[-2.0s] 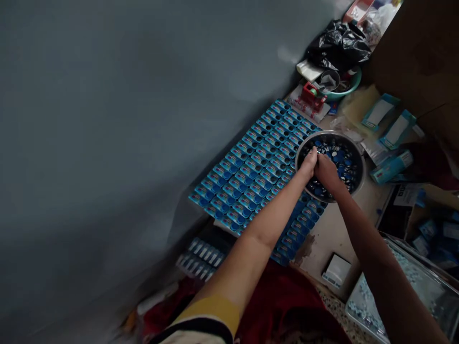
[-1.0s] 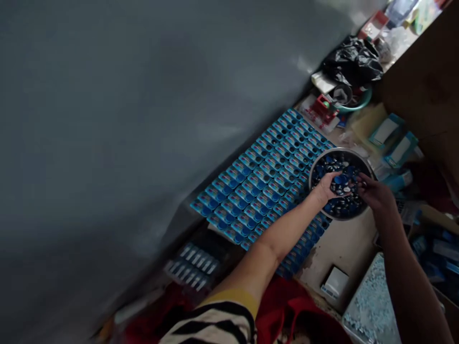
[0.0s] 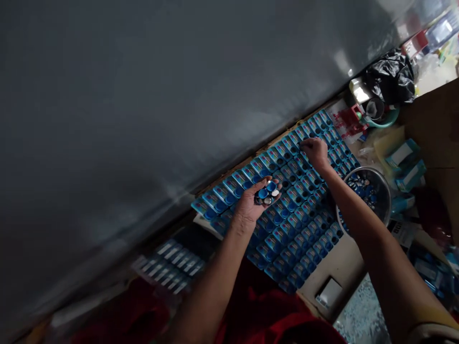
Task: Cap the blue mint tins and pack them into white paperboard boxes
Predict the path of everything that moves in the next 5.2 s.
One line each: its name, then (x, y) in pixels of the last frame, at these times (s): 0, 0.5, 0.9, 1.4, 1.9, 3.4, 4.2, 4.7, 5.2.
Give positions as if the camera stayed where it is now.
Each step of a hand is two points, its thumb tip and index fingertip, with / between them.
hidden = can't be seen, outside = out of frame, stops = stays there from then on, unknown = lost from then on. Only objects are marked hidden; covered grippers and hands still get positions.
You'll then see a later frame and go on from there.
handful of blue tin caps: (268, 193) (265, 195) (273, 191) (282, 193) (272, 186) (268, 191) (249, 193) (259, 196) (287, 183)
blue tin cap: (303, 146) (293, 148) hidden hidden hidden hidden hidden hidden hidden
blue tin cap: hidden hidden (278, 175) (292, 165) (287, 152) hidden hidden hidden hidden
left hand: (266, 181)/(268, 179) (264, 184)/(268, 179) (273, 180)/(275, 179) (283, 182)/(286, 178) (271, 177)/(277, 173) (267, 180)/(272, 177) (246, 178)/(253, 173) (258, 183)/(263, 176) (285, 173)/(288, 168)
right hand: (302, 147)/(299, 145) (290, 148)/(296, 143) (282, 175)/(273, 174) (292, 165)/(290, 164) (289, 156)/(287, 148) (279, 167)/(279, 168) (273, 164)/(271, 160) (269, 182)/(268, 185) (307, 178)/(303, 173)

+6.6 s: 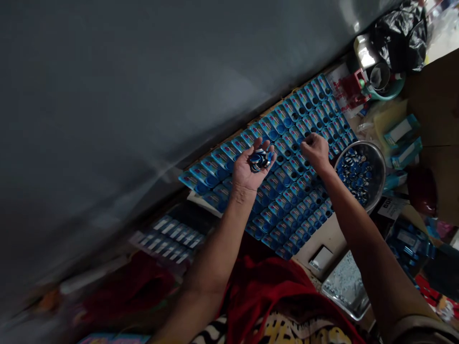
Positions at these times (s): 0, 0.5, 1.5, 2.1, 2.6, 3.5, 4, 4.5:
steel bowl of blue caps: (360, 177) (360, 177) (360, 177) (360, 177) (360, 177) (360, 180) (364, 157) (367, 155)
handful of blue tin caps: (260, 160) (267, 152) (270, 168) (269, 167) (261, 179) (262, 193) (268, 193) (288, 186)
left hand: (254, 146)/(258, 139) (261, 138)/(268, 130) (271, 154)/(274, 151) (269, 155)/(273, 154) (261, 163)/(267, 160) (262, 179)/(270, 176) (268, 178)/(276, 174) (288, 174)/(296, 169)
right hand: (305, 145)/(301, 145) (298, 145)/(296, 144) (293, 152)/(291, 151) (283, 155)/(278, 151) (285, 157)/(282, 156) (356, 205)/(341, 205) (361, 183)/(356, 179) (303, 188)/(299, 181)

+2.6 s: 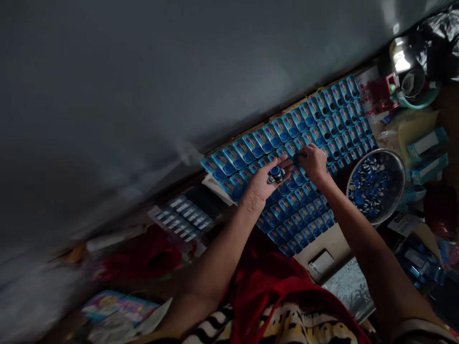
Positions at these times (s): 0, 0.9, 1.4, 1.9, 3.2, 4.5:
steel bowl of blue caps: (376, 186) (376, 189) (382, 166) (386, 165) stops
handful of blue tin caps: (276, 175) (275, 188) (282, 190) (300, 186) (297, 172) (296, 176)
left hand: (278, 159)/(284, 157) (277, 175)/(285, 173) (283, 175)/(292, 172) (303, 173)/(311, 170) (298, 158)/(306, 153) (295, 162)/(305, 163)
right hand: (301, 156)/(298, 155) (368, 215)/(352, 213) (376, 193)/(370, 188) (316, 190)/(313, 182) (315, 170)/(314, 170) (314, 169)/(308, 165)

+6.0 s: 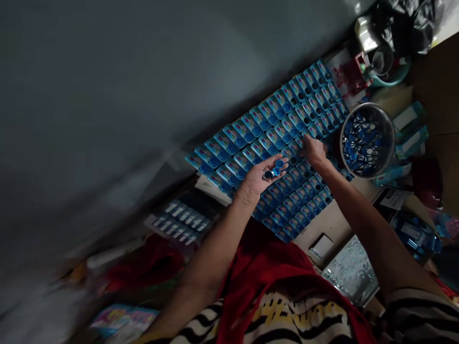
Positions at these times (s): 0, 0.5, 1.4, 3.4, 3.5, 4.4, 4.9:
steel bowl of blue caps: (367, 140) (367, 140) (367, 140) (327, 93) stops
handful of blue tin caps: (274, 170) (280, 184) (279, 170) hidden hidden (292, 170) (297, 177)
blue tin cap: hidden hidden hidden (358, 132) (349, 151) hidden hidden
left hand: (276, 158)/(281, 156) (283, 173)/(287, 170) (279, 159)/(284, 156) (297, 90)/(295, 87) (295, 85)/(288, 92) (292, 150)/(306, 156) (303, 169)/(305, 167)
right hand: (302, 154)/(303, 145) (292, 172)/(288, 170) (294, 160)/(292, 158) (359, 133)/(359, 131) (348, 148)/(347, 145) (308, 164)/(305, 161) (321, 169)/(319, 169)

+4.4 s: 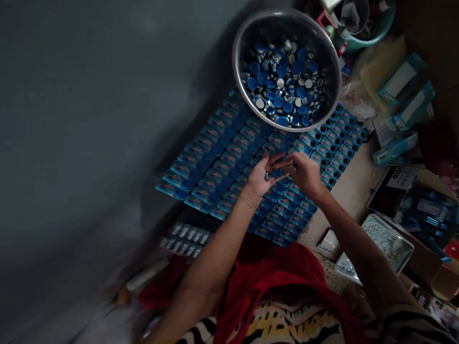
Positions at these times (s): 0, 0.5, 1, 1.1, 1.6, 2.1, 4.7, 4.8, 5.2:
handful of blue tin caps: (273, 174) (279, 181) (277, 173) (277, 177) (273, 190) (262, 181) hidden hidden hidden
blue tin cap: hidden hidden hidden hidden (298, 169) (298, 158) hidden hidden hidden
left hand: (268, 152)/(285, 155) (285, 171)/(287, 168) (273, 155)/(285, 156) (271, 157)/(285, 158) (274, 168)/(286, 170) (249, 152)/(273, 155) unknown
right hand: (289, 164)/(285, 161) (306, 166)/(304, 166) (304, 151)/(308, 152) (304, 156)/(305, 155) (298, 173)/(295, 171) (301, 164)/(299, 159) (208, 183)/(198, 172) (219, 173)/(208, 169) (239, 164)/(228, 159)

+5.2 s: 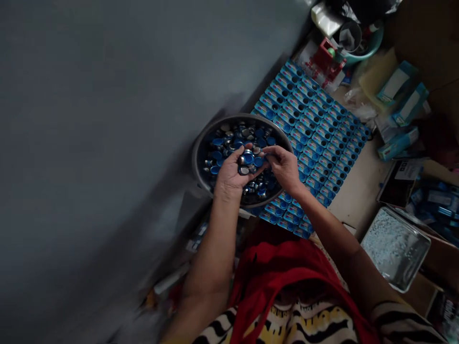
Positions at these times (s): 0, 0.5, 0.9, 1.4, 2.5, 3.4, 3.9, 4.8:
handful of blue tin caps: (250, 161) (250, 161) (272, 164) (306, 192) (312, 179) (309, 184) (312, 187) (315, 191)
blue tin cap: (263, 153) (318, 179) (349, 200) (342, 166) hidden hidden hidden hidden
left hand: (243, 145)/(247, 146) (240, 147)/(251, 148) (261, 149)/(276, 150) (301, 182)/(309, 178) (307, 169)/(315, 167) (307, 173)/(314, 171) (312, 179)/(316, 175) (317, 187)/(322, 178)
right hand: (267, 155)/(258, 152) (319, 182)/(318, 178) (349, 198)/(348, 195) (344, 167)/(341, 164) (333, 159)/(330, 157) (330, 161)/(329, 160) (322, 173)/(318, 173) (325, 169)/(324, 163)

